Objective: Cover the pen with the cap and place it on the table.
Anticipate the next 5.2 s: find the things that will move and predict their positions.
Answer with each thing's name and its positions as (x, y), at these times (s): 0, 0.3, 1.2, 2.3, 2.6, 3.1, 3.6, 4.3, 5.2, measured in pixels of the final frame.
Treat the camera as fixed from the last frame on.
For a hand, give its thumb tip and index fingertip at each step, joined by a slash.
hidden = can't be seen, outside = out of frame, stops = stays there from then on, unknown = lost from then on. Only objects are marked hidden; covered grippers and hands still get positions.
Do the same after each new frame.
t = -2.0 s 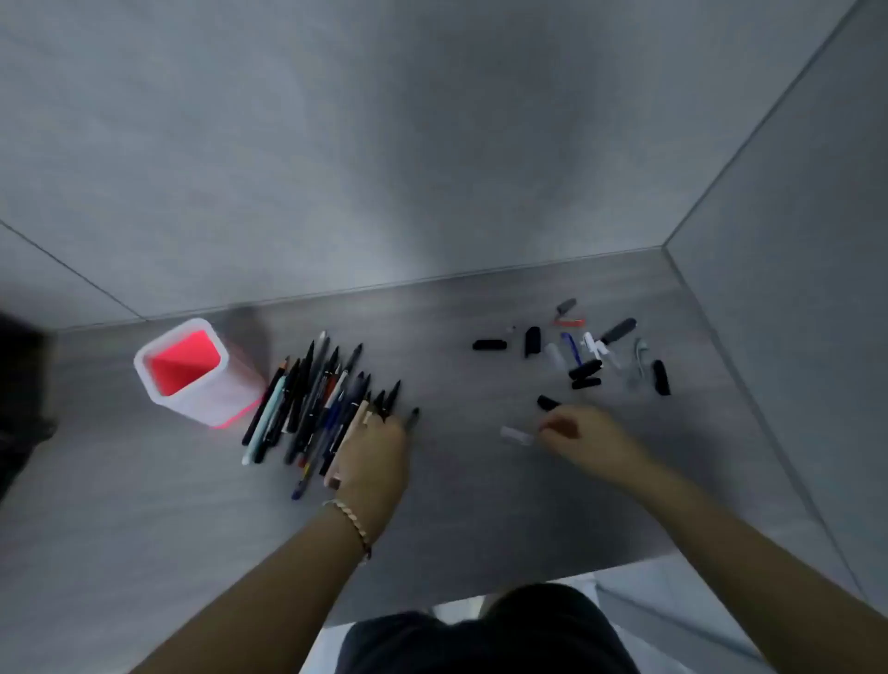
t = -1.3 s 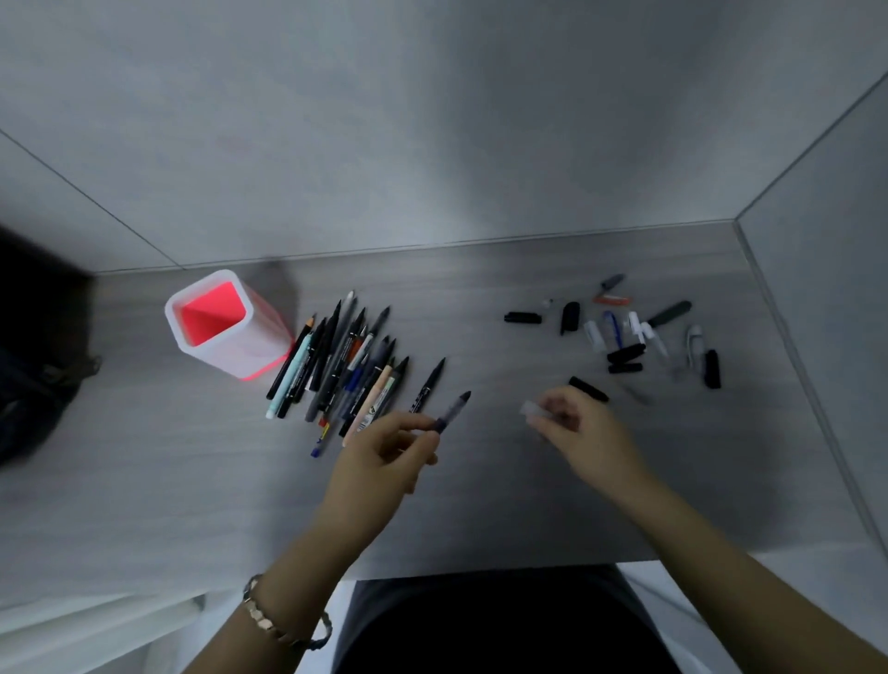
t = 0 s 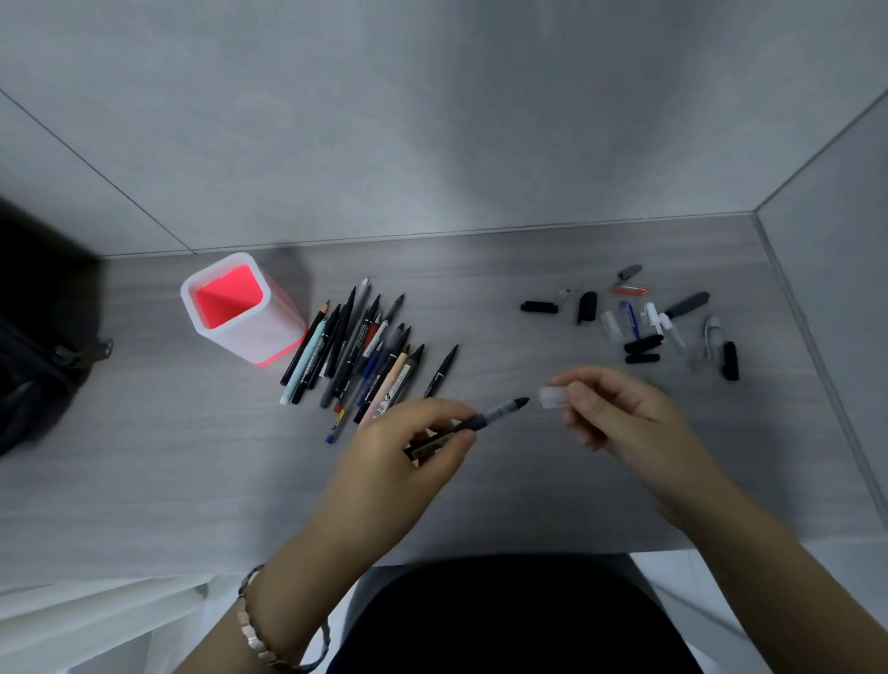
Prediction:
dark gel pen with translucent grip: (466, 427) (466, 420) (483, 438) (487, 394) stops
frosted pen cap: (555, 396) (576, 382) (548, 396) (478, 365) stops
slim black marker: (441, 372) (441, 372) (441, 372) (455, 364) (463, 383) (489, 418) (464, 448) (442, 385) (446, 379)
black pen cap: (602, 374) (602, 374) (602, 374) (601, 377) (588, 376) (564, 384) (530, 427) (443, 372) (439, 369)
thick black whiteboard marker: (402, 379) (402, 379) (402, 379) (402, 379) (402, 379) (402, 379) (402, 379) (402, 379) (423, 363)
left hand: (483, 436)/(494, 426) (469, 428)/(484, 414) (493, 439)/(511, 435) (440, 390)/(434, 390) (446, 408)/(452, 408) (475, 432)/(490, 425) (502, 442)/(500, 443) (433, 410)/(419, 405) (410, 390)/(393, 372)
right hand: (562, 390)/(544, 388) (573, 403)/(564, 373) (543, 406)/(545, 376) (596, 369)/(606, 351) (580, 379)/(586, 372) (569, 375)/(554, 374) (531, 421)/(515, 425) (562, 422)/(548, 415) (590, 297)/(598, 294)

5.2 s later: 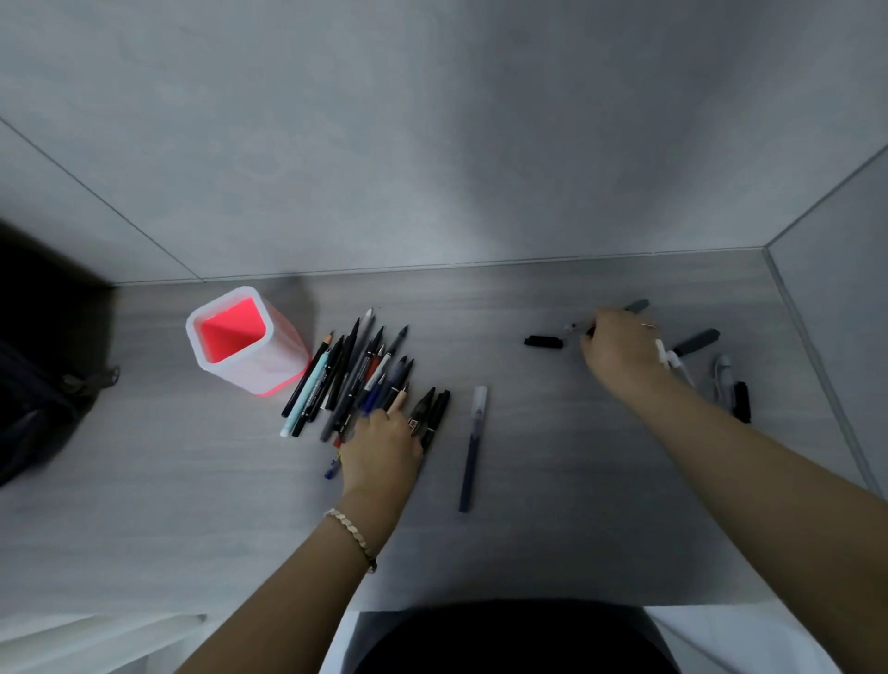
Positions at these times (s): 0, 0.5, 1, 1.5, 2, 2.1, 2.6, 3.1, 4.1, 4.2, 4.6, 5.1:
thick black whiteboard marker: (419, 413) (489, 434) (486, 474) (492, 488) (492, 454) (441, 437) (407, 449) stops
thick black marker cap: (591, 329) (576, 380) (565, 414) (559, 438) (525, 430) (474, 407) (423, 405) stops
peach pen: (397, 404) (397, 404) (397, 404) (397, 404) (397, 404) (397, 404) (397, 404) (424, 405) (606, 362) (626, 364) (672, 404) (609, 446)
clear cap with white clip: (679, 366) (679, 366) (679, 366) (679, 366) (679, 366) (679, 366) (679, 366) (679, 366) (685, 337) (682, 330) (643, 371) (618, 392)
left hand: (410, 425)/(394, 406) (479, 445)/(499, 435) (507, 480)/(524, 456) (518, 491)/(516, 469) (482, 457)/(488, 476) (442, 440)/(434, 445) (388, 432)/(378, 430) (397, 413)/(379, 413) (514, 399)/(512, 408) (522, 406)/(521, 413) (552, 433)/(556, 443) (542, 446)/(538, 450)
right hand: (596, 332)/(604, 328) (581, 373)/(581, 359) (569, 411)/(568, 387) (586, 461)/(560, 411) (527, 424)/(526, 407) (510, 433)/(510, 410) (553, 461)/(544, 454) (597, 459)/(585, 451) (676, 333)/(681, 314) (677, 329)/(686, 306) (643, 374)/(652, 341) (625, 396)/(630, 369)

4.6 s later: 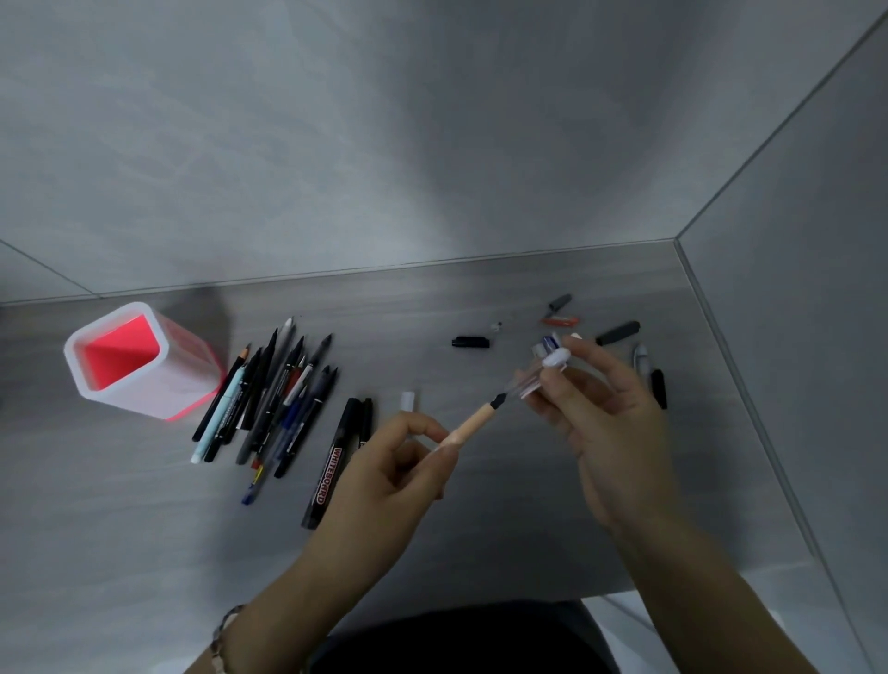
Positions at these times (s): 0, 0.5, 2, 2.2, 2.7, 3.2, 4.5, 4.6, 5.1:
peach pen: (462, 432) (418, 465) (445, 407) (436, 417) (424, 458) (389, 483) (299, 457) stops
clear cap with white clip: (542, 371) (512, 396) (487, 388) stops
clear cap with grey clip: (641, 361) (641, 361) (641, 353) (625, 341) (505, 387) (448, 435) (311, 429) stops
black pen with silver ring: (307, 422) (307, 422) (307, 422) (307, 422) (307, 422) (307, 422) (307, 422) (307, 422) (321, 367)
left hand: (456, 442)/(458, 452) (443, 457)/(438, 462) (444, 407)/(454, 401) (432, 418)/(443, 411) (437, 461)/(453, 446) (414, 473)/(425, 478) (318, 417)/(299, 409) (318, 418)/(302, 409) (323, 399)/(316, 410)
right hand: (544, 374)/(551, 340) (517, 400)/(525, 371) (633, 359)/(650, 347) (619, 340)/(626, 337) (526, 375)/(524, 357) (470, 425)/(468, 407) (491, 460)/(483, 444) (500, 463)/(492, 449) (555, 379)/(560, 361)

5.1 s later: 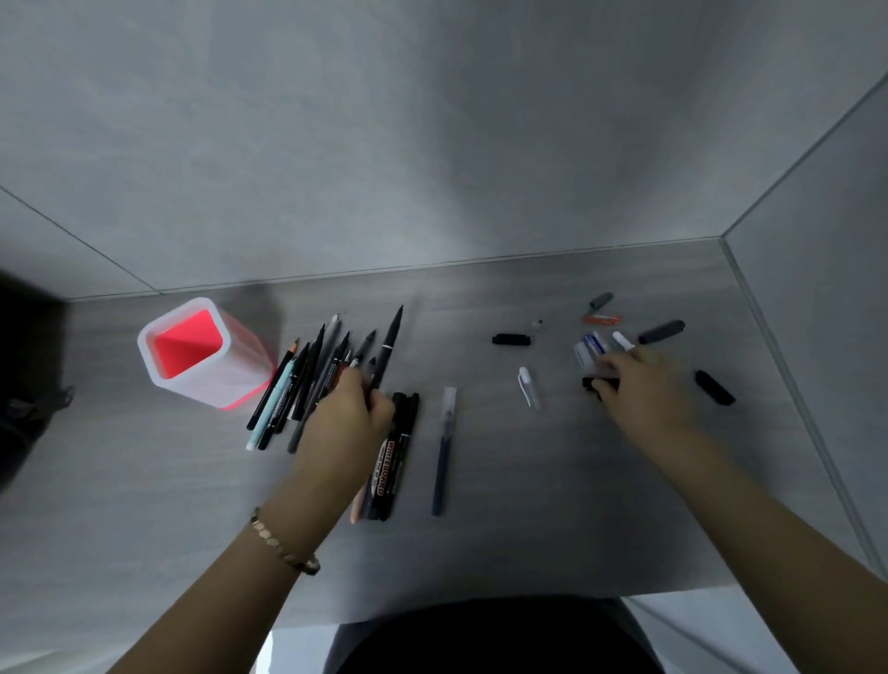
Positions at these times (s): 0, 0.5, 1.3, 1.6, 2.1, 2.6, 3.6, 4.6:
black pen with silver ring: (383, 359) (449, 439) (458, 467) (467, 481) (408, 434) (418, 415) (453, 442) (514, 439)
black pen cap with clip: (597, 384) (552, 369) (525, 435) (527, 449) (596, 374) hidden hidden (551, 360)
black pen cap: (511, 339) (511, 339) (511, 339) (511, 339) (511, 339) (506, 340) (523, 372) (568, 415)
left hand: (375, 391)/(368, 402) (441, 452)/(464, 444) (451, 461)/(470, 455) (458, 477)/(477, 485) (401, 446)/(417, 467) (421, 427)/(429, 430) (449, 458)/(458, 465) (507, 446)/(509, 430)
right hand: (598, 377)/(602, 360) (553, 356)/(540, 355) (516, 422)/(508, 424) (521, 439)/(507, 441) (589, 385)/(579, 373) (509, 346)/(509, 331) (518, 376)/(528, 351) (568, 413)/(583, 406)

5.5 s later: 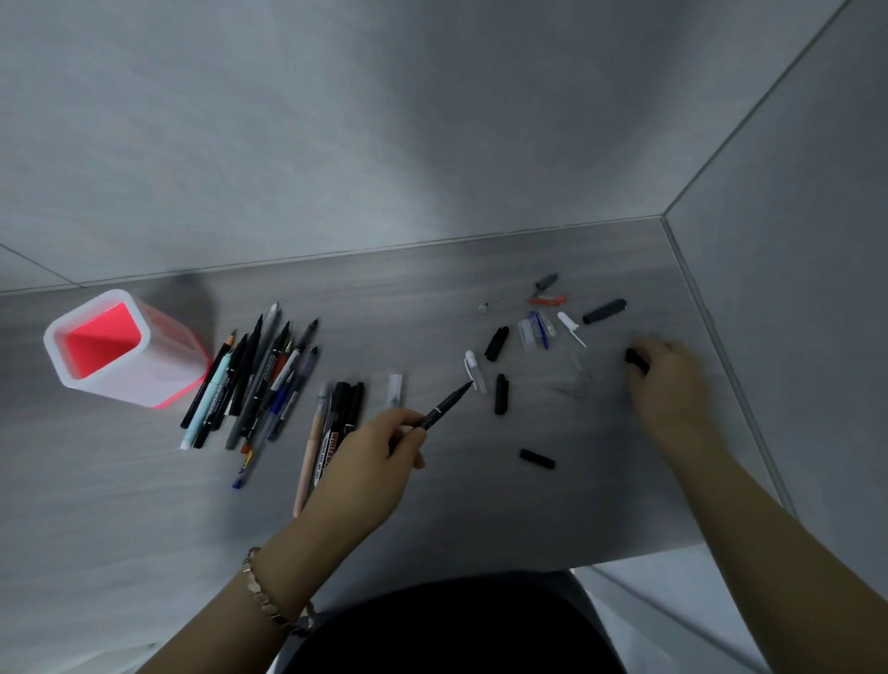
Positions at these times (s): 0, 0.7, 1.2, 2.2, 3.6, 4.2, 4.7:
black pen with silver ring: (430, 418) (422, 433) (404, 459) (285, 463) stops
long black pen cap: (637, 360) (480, 384) (445, 405) (314, 410) stops
dark gel pen with translucent grip: (294, 393) (294, 393) (294, 393) (294, 393) (358, 398) (405, 423) (424, 421)
transparent pen cap: (483, 307) (483, 307) (483, 307) (483, 307) (488, 305) (482, 366) (547, 362)
left hand: (420, 418)/(432, 410) (415, 441)/(434, 434) (400, 466)/(426, 470) (289, 391)/(285, 384) (360, 414)/(370, 419) (407, 436)/(420, 441) (423, 431)/(431, 436)
right hand: (637, 367)/(635, 348) (478, 380)/(476, 348) (439, 401)/(428, 377) (490, 425)/(483, 407) (492, 305)/(490, 298) (495, 356)/(489, 343) (539, 377)/(543, 373)

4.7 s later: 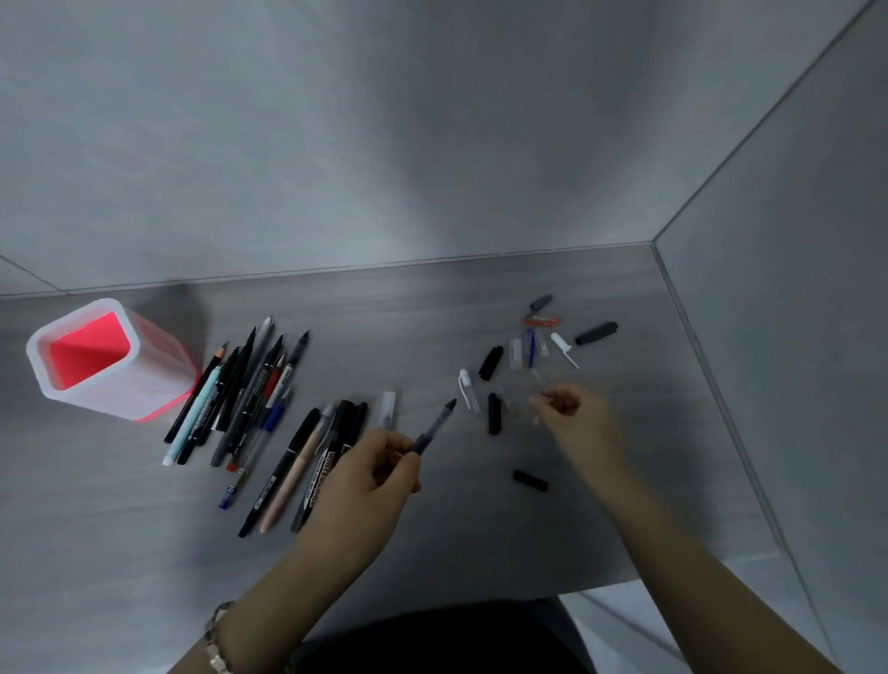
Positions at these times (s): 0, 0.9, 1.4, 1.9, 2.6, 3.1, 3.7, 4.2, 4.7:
dark gel pen with translucent grip: (423, 441) (449, 363) (400, 390) (362, 432) (214, 455) (203, 503) stops
frosted pen cap: (515, 353) (515, 353) (503, 333) (458, 368) (317, 403) hidden hidden (287, 421) (287, 421)
ballpoint pen with blue grip: (254, 454) (254, 454) (254, 454) (254, 454) (254, 454) (268, 418) (334, 396) (404, 447) (392, 462)
clear cap with blue clip: (531, 347) (531, 347) (531, 347) (531, 347) (531, 347) (531, 347) (528, 335) (468, 372) (440, 409)
left hand: (417, 450)/(426, 456) (419, 404)/(428, 412) (403, 419)/(413, 426) (408, 444)/(418, 447) (285, 457)/(292, 459) (255, 435)/(248, 443) (343, 405)/(346, 413) (400, 453)/(412, 461) (398, 459)/(409, 470)
right hand: (532, 397)/(536, 393) (531, 343)/(526, 329) (496, 332)/(506, 347) (460, 370)/(465, 351) (413, 440)/(412, 409) (491, 426)/(486, 410) (521, 335)/(532, 325) (471, 361)/(480, 337) (440, 401)/(444, 380)

